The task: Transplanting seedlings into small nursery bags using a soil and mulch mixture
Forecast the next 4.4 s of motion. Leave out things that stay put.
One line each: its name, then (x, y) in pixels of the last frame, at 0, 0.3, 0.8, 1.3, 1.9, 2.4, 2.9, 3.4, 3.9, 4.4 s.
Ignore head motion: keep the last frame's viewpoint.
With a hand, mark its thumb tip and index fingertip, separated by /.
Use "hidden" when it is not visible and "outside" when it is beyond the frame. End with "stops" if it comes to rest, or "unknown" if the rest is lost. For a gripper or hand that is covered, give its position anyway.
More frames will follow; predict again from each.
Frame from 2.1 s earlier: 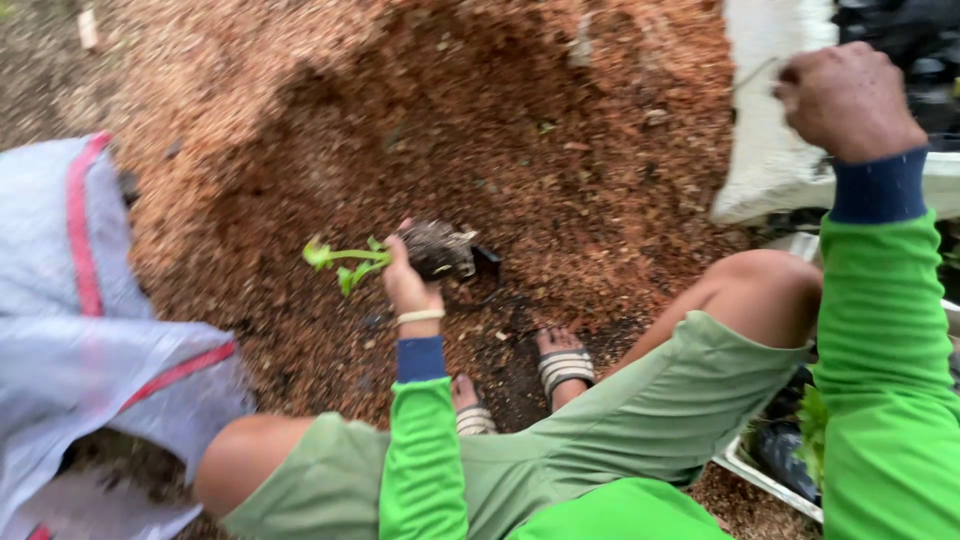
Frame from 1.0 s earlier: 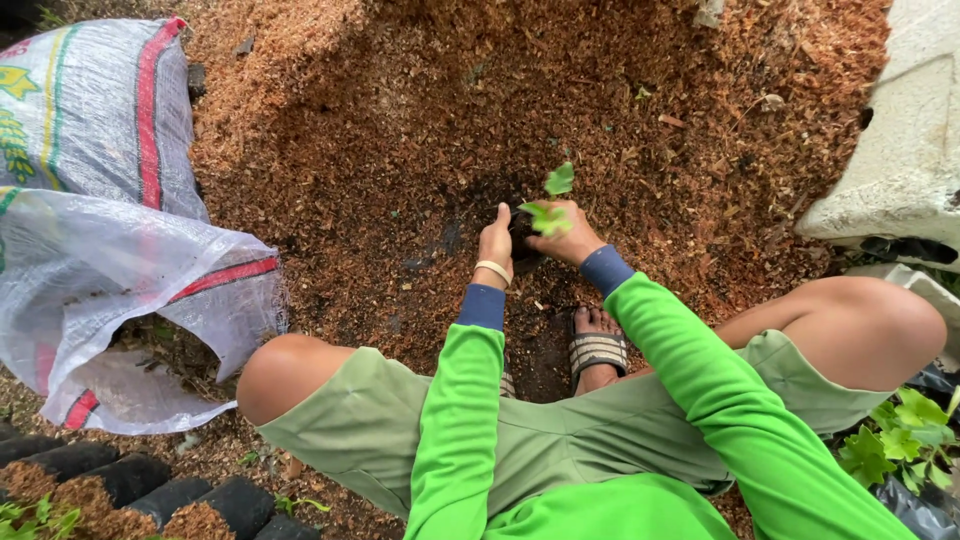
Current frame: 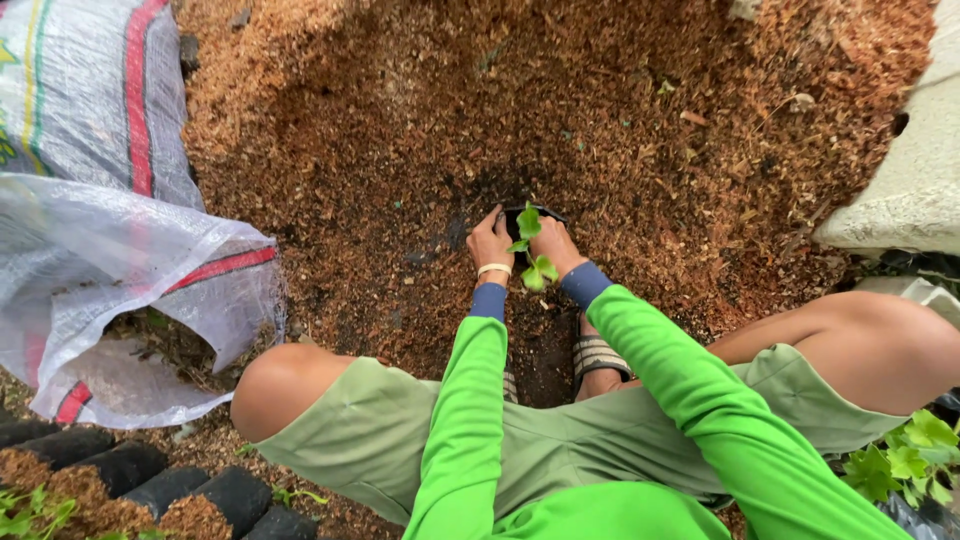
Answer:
small green seedling: (533, 247) (589, 260) (589, 260) (589, 260) (589, 260) (589, 260) (589, 260) (577, 246) (564, 256) (551, 259)
left hand: (500, 214)/(499, 202) (514, 248)/(503, 208) (535, 246)/(543, 247) (518, 235)/(521, 222) (536, 227)/(528, 206) (511, 222)/(514, 211) (526, 243)/(499, 223) (527, 251)/(515, 253) (514, 257)/(498, 261) (514, 256)/(497, 257)
right hand: (533, 226)/(524, 218) (606, 157)/(594, 129) (551, 232)/(516, 217) (551, 208)/(508, 205) (610, 237)/(612, 207) (546, 231)/(536, 210) (558, 232)/(561, 198) (554, 262)/(541, 256) (548, 259)/(545, 257) (549, 250)/(542, 249)

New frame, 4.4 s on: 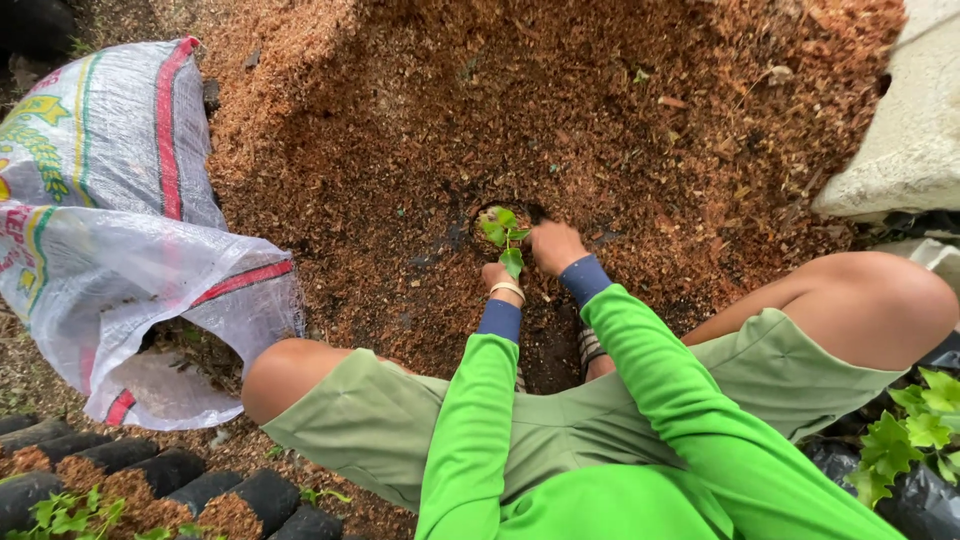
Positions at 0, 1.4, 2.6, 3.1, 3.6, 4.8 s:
small green seedling: (506, 237) (459, 232) stops
left hand: (513, 257)/(499, 260) (484, 225)/(466, 229) (535, 245)/(542, 240) (488, 247)/(458, 224) (505, 205)/(488, 194) (501, 234)/(494, 219)
right hand: (542, 246)/(537, 247) (533, 210)/(530, 199) (525, 215)/(488, 208) (548, 193)/(530, 181) (564, 236)/(520, 211) (533, 225)/(528, 192)

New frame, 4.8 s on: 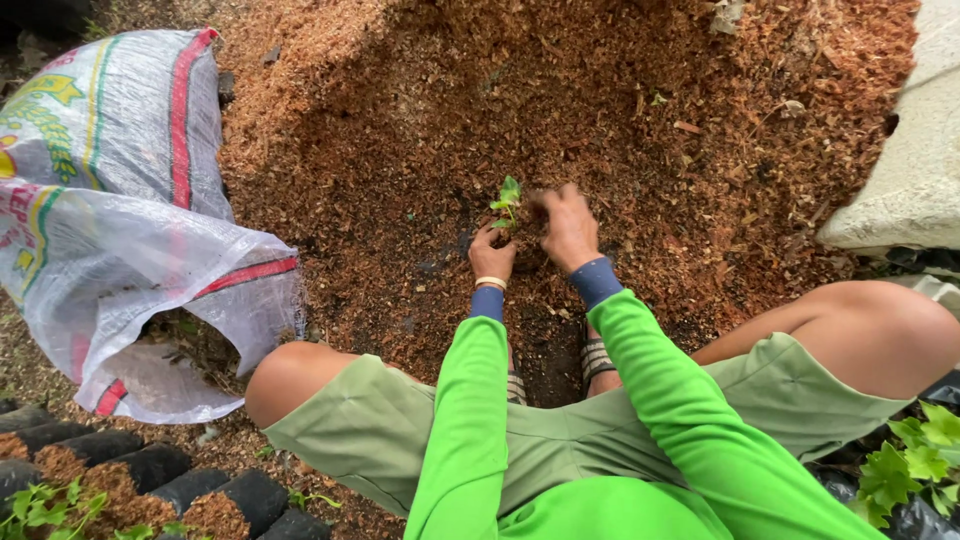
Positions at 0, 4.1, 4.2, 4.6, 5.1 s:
black nursery bag: hidden (131, 341) (114, 361) (383, 192) (494, 214)
left hand: (513, 240)/(507, 224) (163, 357)/(162, 359) (166, 357)/(158, 355) (376, 236)/(345, 198) (461, 233)/(457, 204)

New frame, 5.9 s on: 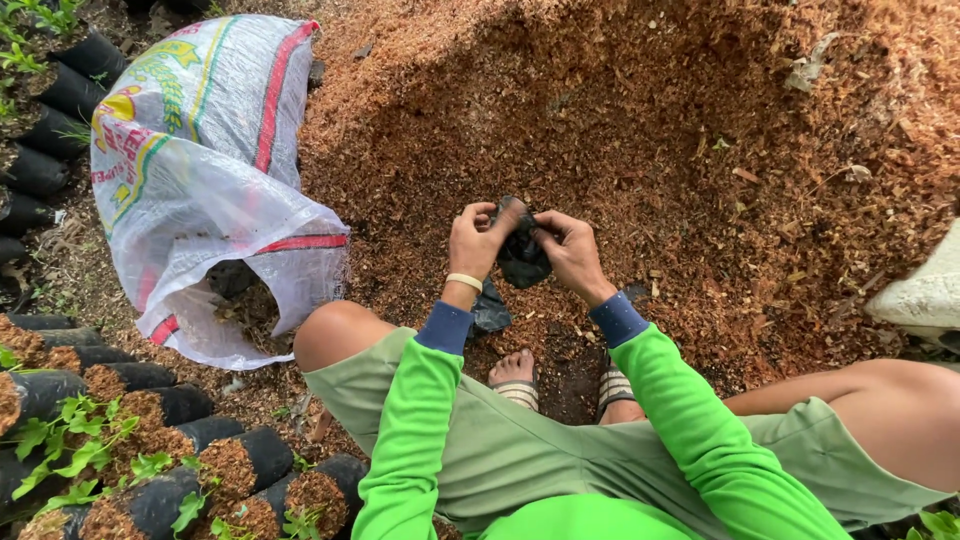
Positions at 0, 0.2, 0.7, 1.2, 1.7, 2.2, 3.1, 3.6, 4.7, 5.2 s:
black nursery bag: (521, 247) (519, 238) (481, 237) (523, 229) (540, 284) (570, 265) (581, 270) (578, 268) (582, 247) (575, 262)
left hand: (518, 209)/(497, 210) (513, 239)/(498, 207) (441, 233)/(432, 208) (518, 229)/(499, 236) (525, 267)/(516, 265) (554, 248)/(547, 240) (557, 249)/(552, 247) (553, 252)/(556, 247) (595, 270)/(584, 255) (553, 280)/(558, 280)
right hand: (537, 233)/(527, 220) (537, 234)/(530, 211) (503, 272)/(514, 232) (589, 242)/(593, 234) (702, 168)/(732, 104) (666, 204)/(681, 176) (678, 266)/(687, 248) (588, 267)/(576, 264) (646, 253)/(646, 230) (577, 258)/(561, 249)

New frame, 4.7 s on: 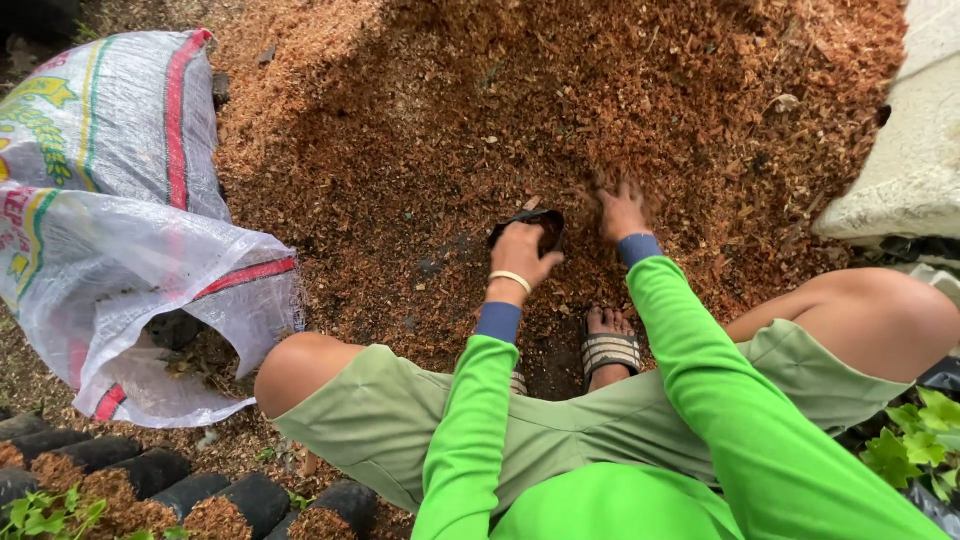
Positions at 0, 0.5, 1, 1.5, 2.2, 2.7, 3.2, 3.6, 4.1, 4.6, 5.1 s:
left hand: (553, 251)/(539, 237) (513, 269)/(518, 268) (502, 244)/(500, 230) (507, 246)/(510, 246) (514, 248)/(506, 233) (536, 260)/(538, 259) (530, 261)/(532, 248) (514, 260)/(520, 266) (515, 266)/(519, 267) (510, 240)/(488, 225) (508, 227)/(508, 228)
right hand: (601, 220)/(596, 197) (532, 243)/(515, 236) (553, 245)/(540, 242) (555, 238)/(535, 240) (532, 248)/(533, 247) (539, 235)/(532, 231) (540, 216)/(533, 208) (517, 233)/(515, 234) (516, 240)/(516, 243) (539, 225)/(529, 225) (717, 172)/(721, 152)

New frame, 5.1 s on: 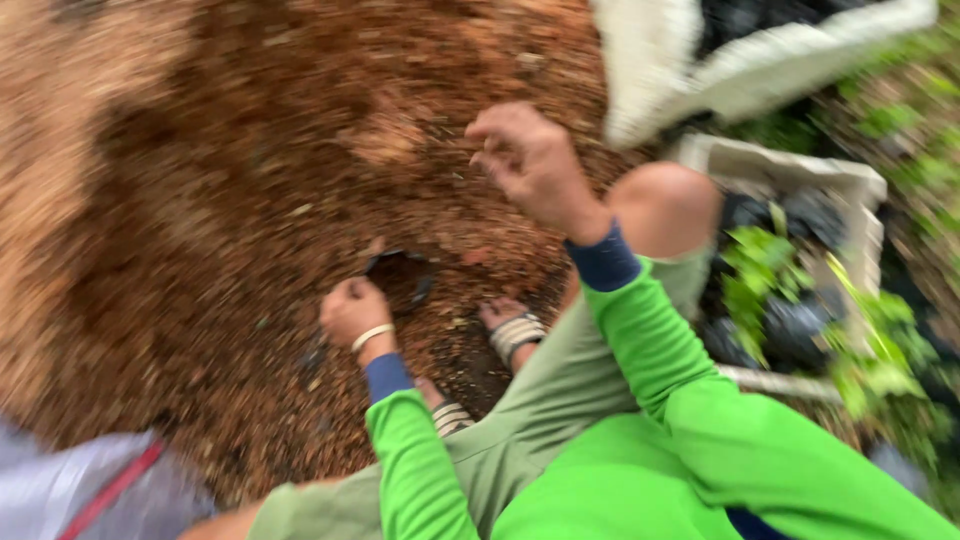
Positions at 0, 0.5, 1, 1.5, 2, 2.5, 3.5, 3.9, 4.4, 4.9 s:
black nursery bag: (398, 279) (417, 280) (418, 285) (402, 292) stops
long-stemmed leafy seedling: hidden (862, 268) outside (281, 172) (285, 214) (278, 285) (287, 263) (259, 226) (371, 203) (396, 255)
small black seedling bag: hidden hidden (827, 129) (370, 250) (372, 230) (482, 93) outside hidden hidden hidden
left hand: (357, 285)/(358, 285) (391, 267)/(388, 260) (409, 251)/(406, 245) (348, 252)/(336, 239) (324, 238)/(326, 222) (294, 263)/(293, 262) (310, 263)/(304, 249) (327, 248)/(314, 236) (305, 288)/(318, 269) (357, 292)/(371, 289)
right hand: (480, 158)/(472, 140) (880, 238)/(877, 225) (852, 123)/(839, 102) (407, 237)/(379, 233) (403, 242)/(389, 197) (520, 79)/(502, 74) outside outside (351, 281)/(340, 265) (391, 271)/(386, 271)

